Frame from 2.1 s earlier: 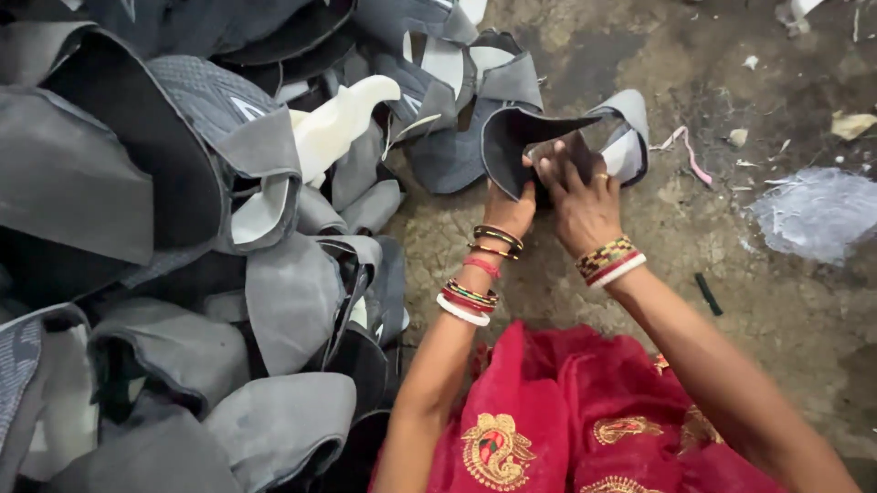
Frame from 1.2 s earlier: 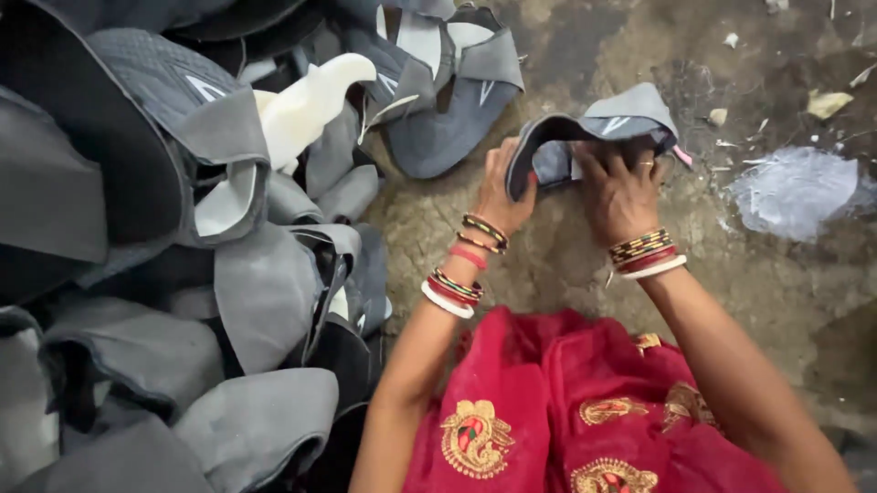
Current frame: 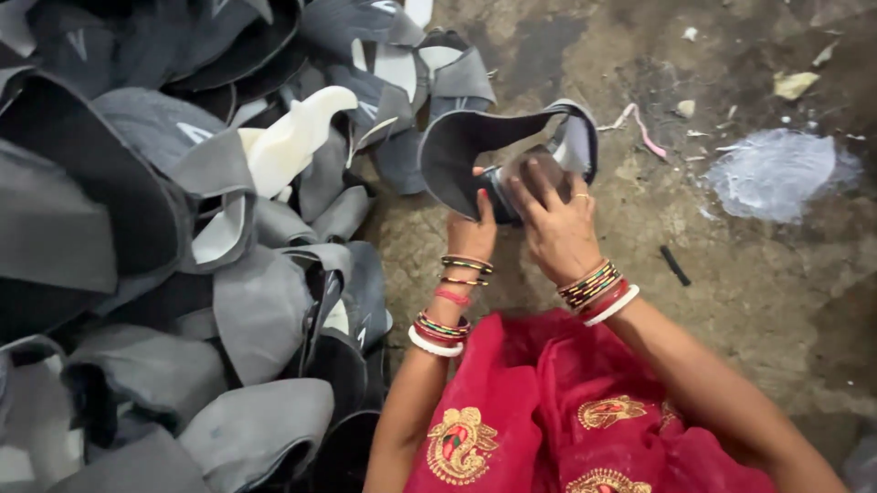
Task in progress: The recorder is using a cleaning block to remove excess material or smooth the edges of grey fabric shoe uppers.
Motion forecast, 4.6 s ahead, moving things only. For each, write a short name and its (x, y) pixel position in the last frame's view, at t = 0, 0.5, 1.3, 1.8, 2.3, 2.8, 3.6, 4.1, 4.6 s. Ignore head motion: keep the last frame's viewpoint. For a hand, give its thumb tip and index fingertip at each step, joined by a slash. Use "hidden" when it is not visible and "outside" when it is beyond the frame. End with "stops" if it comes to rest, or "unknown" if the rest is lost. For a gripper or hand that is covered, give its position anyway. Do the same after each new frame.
brown and white cleaning block: (536, 175) (571, 170) (594, 163) (606, 146) (574, 175) (559, 184) (590, 16) (539, 121) (529, 141)
grey fabric shoe upper: (507, 153) (575, 142) (624, 118) (610, 110) (586, 143) (552, 176) (507, 181) (501, 183) (492, 176)
left hand: (481, 188)/(477, 172) (533, 153)/(529, 127) (597, 106)/(615, 72) (601, 108)/(621, 69) (565, 148)/(573, 113) (524, 193)/(525, 170) (446, 216)/(440, 189) (481, 232)/(501, 188) (500, 232)/(515, 179)
right hand: (530, 216)/(511, 178) (567, 207)/(548, 166) (564, 198)/(555, 163) (574, 180)/(567, 149) (554, 208)/(546, 182) (542, 230)/(525, 194) (655, 18)/outside (575, 110)/(546, 99) (523, 184)/(509, 147)

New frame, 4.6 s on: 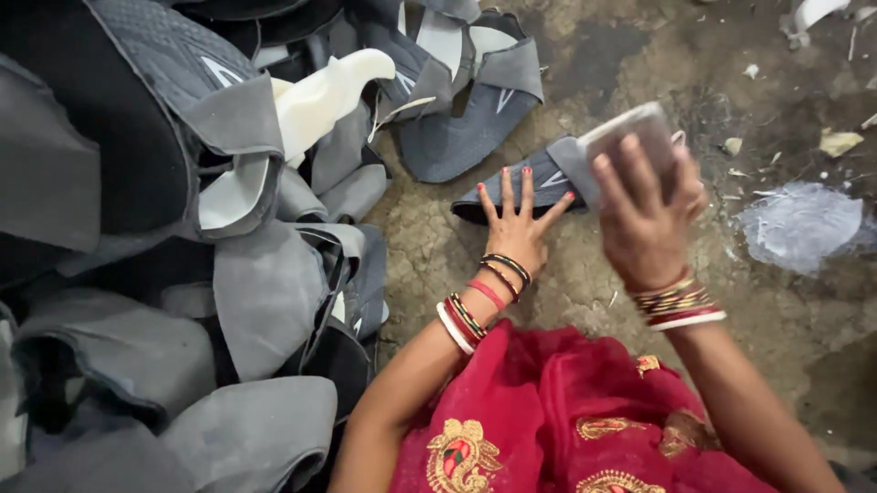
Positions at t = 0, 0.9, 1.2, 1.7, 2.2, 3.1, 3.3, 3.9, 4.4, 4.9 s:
brown and white cleaning block: (629, 153) (637, 176) (665, 121) (792, 175) (596, 140) (586, 214) (592, 169) (693, 189) (864, 272) (846, 271)
grey fabric shoe upper: (548, 182) (564, 172) (553, 177) (575, 173) (560, 203) (580, 182) (575, 199) (580, 191) hidden hidden
left hand: (541, 241)/(574, 190) (542, 211)/(565, 188) (545, 209)/(563, 188) (561, 192)/(572, 174) (525, 202)/(533, 178) (533, 224)/(542, 198) (539, 235)/(544, 202) (541, 238)/(547, 205) (814, 283)/(824, 237) (409, 76)/(353, 66)
right hand: (606, 197)/(608, 155) (621, 209)/(609, 177) (631, 167)/(629, 126) (758, 204)/(825, 157) (590, 174)/(578, 136) (585, 245)/(567, 211) (591, 202)/(570, 169) (688, 213)/(713, 167) (757, 288)/(815, 245) (723, 287)/(748, 264)

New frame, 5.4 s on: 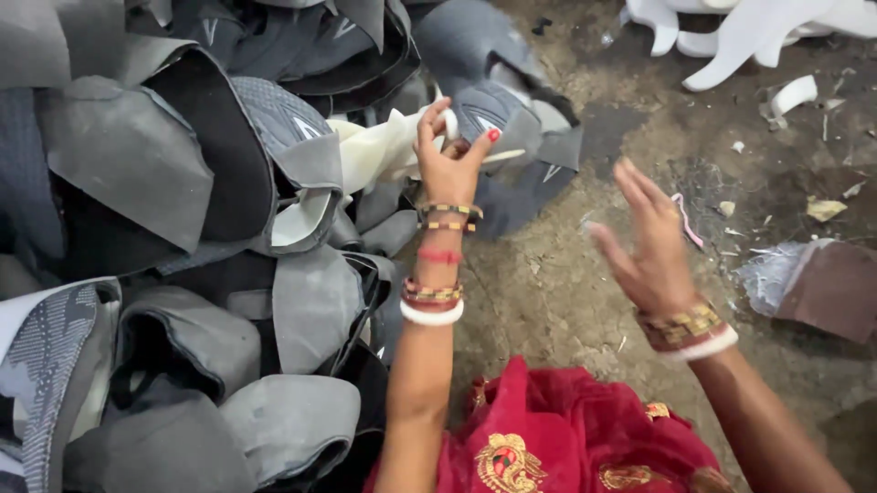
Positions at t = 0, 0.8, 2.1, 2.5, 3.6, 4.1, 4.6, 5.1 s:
brown and white cleaning block: (830, 289) (830, 289) (830, 289) (830, 289) outside outside outside (837, 270)
grey fabric shoe upper: (480, 82) (545, 73) (650, 178) (624, 200) (662, 205) stops
white curved foam pieces: (384, 145) (431, 124) stops
left hand: (488, 137)/(432, 106) (497, 161)/(509, 136) (610, 208)/(617, 190) (619, 174)/(633, 166) (649, 165)/(654, 178) (640, 165)/(642, 174) (645, 160)/(651, 194) (642, 162)/(633, 182)
right hand: (597, 223)/(611, 179) (547, 150)/(561, 138) (694, 236)/(695, 202) (654, 266)/(677, 211) outside unknown

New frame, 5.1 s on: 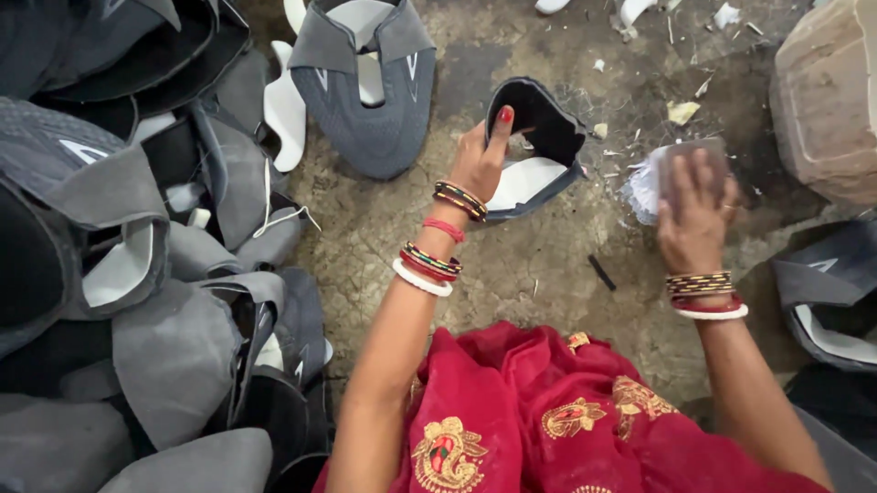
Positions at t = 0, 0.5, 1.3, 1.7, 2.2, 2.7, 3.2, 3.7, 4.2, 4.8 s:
brown and white cleaning block: (692, 178) (544, 195) (523, 186) (515, 182) (462, 159) (471, 165) (500, 166) (508, 173) (516, 180) (527, 168)
grey fabric shoe upper: (532, 148) (534, 145) (548, 164) (485, 164) (454, 148) (471, 145) (509, 141) (546, 154) (534, 137) (555, 111)
left hand: (505, 114)/(506, 136) (507, 129)/(507, 141) (510, 205)/(523, 160) (460, 170)/(451, 167) (428, 168)/(430, 172) (435, 165)/(433, 164) (462, 167)/(457, 157) (503, 195)/(502, 149) (523, 120)/(525, 91) (547, 78)/(541, 60)
right hand: (665, 203)/(684, 159) (557, 217)/(543, 175) (532, 201)/(523, 175) (511, 208)/(496, 177) (471, 195)/(446, 166) (480, 208)/(457, 174) (508, 196)/(490, 162) (515, 197)/(504, 161) (506, 217)/(491, 183) (508, 204)/(499, 168)

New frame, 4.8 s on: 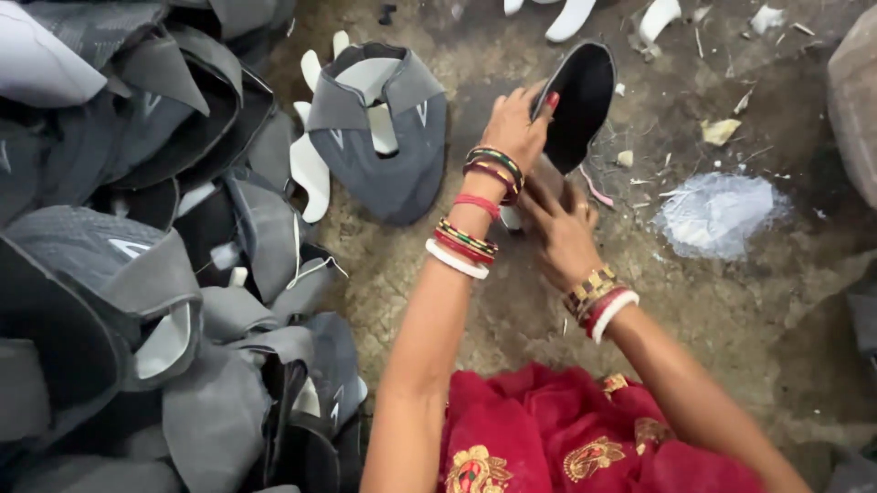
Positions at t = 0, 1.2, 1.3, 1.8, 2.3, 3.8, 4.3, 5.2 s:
brown and white cleaning block: (541, 185) (531, 196) (522, 195) (505, 219) (630, 248) (502, 181) (507, 209) (560, 163)
grey fabric shoe upper: (565, 123) (534, 162) (518, 177) (486, 201) (498, 212) (480, 230) (480, 225) (491, 221)
left hand: (551, 92)/(544, 73) (516, 163)/(510, 126) (502, 191)/(497, 154) (457, 225)/(449, 211) (470, 201)/(480, 181) (493, 287)/(493, 236) (495, 282)/(494, 237) (482, 247)/(494, 226)
right hand: (525, 222)/(512, 188) (520, 239)/(502, 201) (510, 245)/(492, 214) (501, 257)/(472, 222) (655, 256)/(622, 204) (536, 173)/(497, 155) (513, 244)/(477, 220) (557, 209)/(534, 171)

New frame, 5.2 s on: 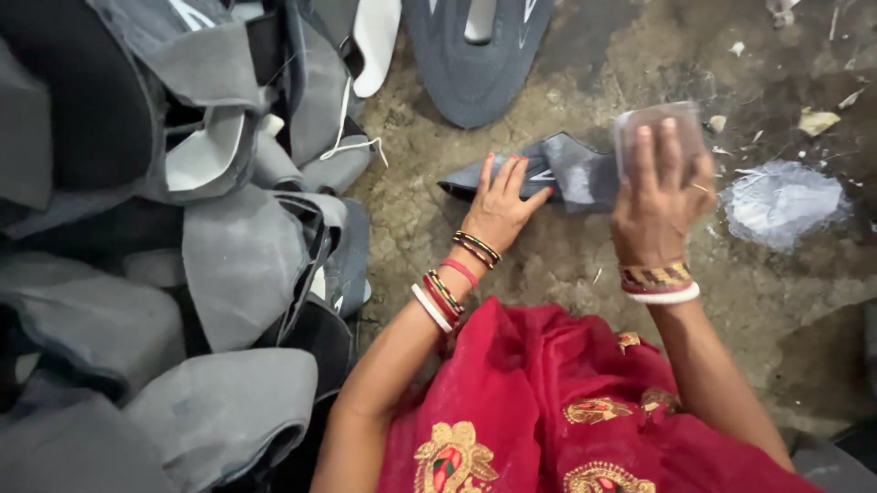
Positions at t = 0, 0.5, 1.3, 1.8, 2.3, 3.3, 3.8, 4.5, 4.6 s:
brown and white cleaning block: (659, 145) (701, 158) (571, 134) (546, 156) (548, 193) (728, 257) (807, 282) (847, 273) (847, 273)
grey fabric shoe upper: (548, 178) (552, 174) (520, 183) (522, 191) (551, 169) (622, 143) hidden hidden hidden
grey fabric shoe upper: (476, 38) (476, 38) (476, 38) (476, 38) (476, 38) (476, 38) (479, 26) (632, 117) (650, 184)
left hand: (527, 201)/(548, 184) (537, 190)/(540, 176) (493, 180)/(501, 163) (494, 188)/(512, 170) (496, 192)/(513, 176) (643, 173)/(622, 142) (492, 58)/(495, 49) (601, 175)/(613, 84) (632, 209)/(656, 126)
right hand: (628, 191)/(630, 142) (657, 180)/(687, 130) (566, 163)/(547, 123) (562, 194)/(529, 161) (567, 240)/(526, 216) (703, 267)/(739, 229) (734, 295)/(771, 263) (674, 221)/(728, 159) (655, 201)/(696, 149)

